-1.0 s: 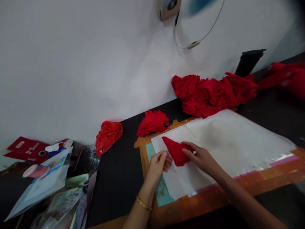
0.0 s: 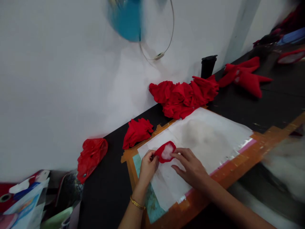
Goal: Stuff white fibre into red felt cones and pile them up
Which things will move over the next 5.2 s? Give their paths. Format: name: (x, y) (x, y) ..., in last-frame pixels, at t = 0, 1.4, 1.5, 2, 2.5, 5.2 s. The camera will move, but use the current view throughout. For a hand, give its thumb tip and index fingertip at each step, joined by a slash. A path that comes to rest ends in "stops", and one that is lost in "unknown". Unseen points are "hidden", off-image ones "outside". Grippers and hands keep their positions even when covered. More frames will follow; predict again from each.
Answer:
red felt cone: (164, 153) (151, 164) (151, 164) (151, 164) (156, 157) hidden
left hand: (159, 155)/(160, 155) (147, 159)/(153, 156) (145, 159)/(153, 156) (150, 164)/(152, 153) (161, 163)/(157, 154) (128, 138)/(129, 133)
right hand: (175, 162)/(170, 157) (159, 167)/(155, 163) (160, 168)/(156, 162) (166, 160)/(162, 154) (163, 160)/(163, 159) (206, 163)/(201, 158)

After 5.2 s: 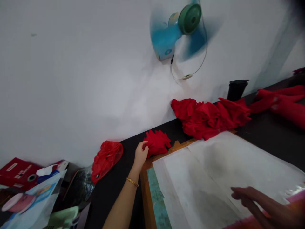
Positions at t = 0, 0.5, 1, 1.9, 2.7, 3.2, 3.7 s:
red felt cone: (149, 146) (141, 145) (176, 172) (175, 172) (175, 172) (175, 172) (177, 179)
white fibre stuffing: (214, 169) (214, 169) (215, 164) (208, 169) (201, 177) (202, 171) (210, 172)
left hand: (146, 147)/(148, 142) (137, 141)/(137, 140) (198, 183)/(196, 168) (194, 177)/(196, 167) (192, 176)/(194, 178) (188, 178)/(188, 176) (180, 197)/(181, 181)
right hand: (243, 200)/(233, 191) (259, 193)/(249, 186) (230, 165)/(217, 160) (221, 171)/(208, 161) (201, 174)/(196, 174) (197, 186)/(190, 170) (214, 191)/(209, 192)

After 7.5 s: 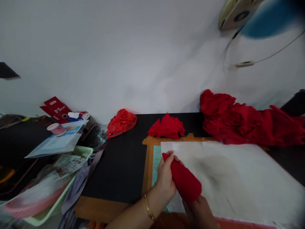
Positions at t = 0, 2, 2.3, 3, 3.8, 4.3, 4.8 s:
red felt cone: (185, 180) (193, 193) (194, 193) (184, 161) (190, 163) stops
white fibre stuffing: (217, 169) (217, 169) (217, 169) (217, 169) (212, 166) (208, 168) (199, 166)
left hand: (175, 155)/(173, 154) (187, 173)/(184, 164) (190, 183)/(188, 170) (167, 152)/(158, 140) (190, 165)/(193, 166) (193, 155)/(198, 152) (188, 154)/(187, 147)

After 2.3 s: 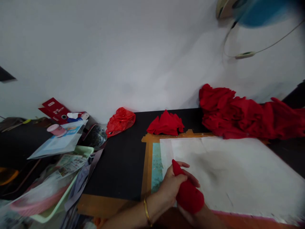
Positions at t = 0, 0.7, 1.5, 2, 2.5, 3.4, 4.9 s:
red felt cone: (188, 191) (183, 158) (187, 158) stops
white fibre stuffing: (214, 165) (214, 165) (211, 162) (207, 163) (198, 162) (191, 160) (188, 160)
left hand: (188, 179)/(187, 167) (165, 150)/(157, 138) (189, 161)/(192, 162) (192, 151)/(197, 148) (187, 150)/(186, 143) (173, 148)/(173, 143) (180, 147)/(179, 147)

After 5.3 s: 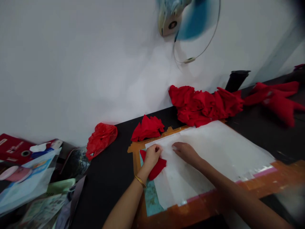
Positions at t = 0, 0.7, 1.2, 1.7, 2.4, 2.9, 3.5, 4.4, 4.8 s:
white fibre stuffing: (172, 158) (176, 158) (178, 161) (177, 158) (176, 159) (180, 158) (176, 157) (180, 156) (178, 153)
left hand: (161, 150)/(162, 151) (169, 156)/(172, 159) (171, 157)/(174, 146) (168, 152)/(170, 153) (167, 151)/(169, 153) (176, 159)/(176, 151) (167, 156)/(169, 150) (171, 148)/(171, 142) (167, 147)/(169, 147)
right hand: (174, 150)/(171, 149) (181, 148)/(177, 145) (178, 147)/(174, 142) (179, 148)/(178, 150) (177, 146)/(173, 146) (180, 145)/(177, 142) (183, 153)/(177, 145) (184, 146)/(181, 141) (184, 144)/(182, 145)

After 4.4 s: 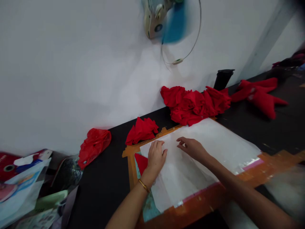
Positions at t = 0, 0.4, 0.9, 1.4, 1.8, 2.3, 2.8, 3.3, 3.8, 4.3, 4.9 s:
red felt cone: (142, 163) (142, 163) (142, 163) (142, 163) (142, 163) (142, 163) (142, 163) (142, 163) (142, 163) (142, 163) (143, 170)
white fibre stuffing: (174, 156) (173, 154) (181, 156) (180, 150) (177, 152) (163, 152) (163, 155) (161, 156) (165, 156) (165, 154) (166, 161)
left hand: (165, 149)/(165, 143) (161, 148)/(164, 149) (176, 154)/(176, 153) (169, 157)/(171, 153) (174, 152)/(173, 146) (146, 149)/(146, 146) (154, 154)/(152, 146) (156, 155)/(157, 154) (162, 155)/(166, 153) (161, 150)/(166, 151) (151, 180)/(150, 170)
right hand: (178, 146)/(175, 141) (177, 144)/(176, 145) (179, 144)/(175, 139) (192, 134)/(189, 128) (177, 140)/(175, 140) (182, 140)/(179, 137) (169, 152)/(168, 150) (167, 152)/(160, 147) (167, 157)/(162, 147) (168, 156)/(163, 144) (169, 158)/(164, 157)

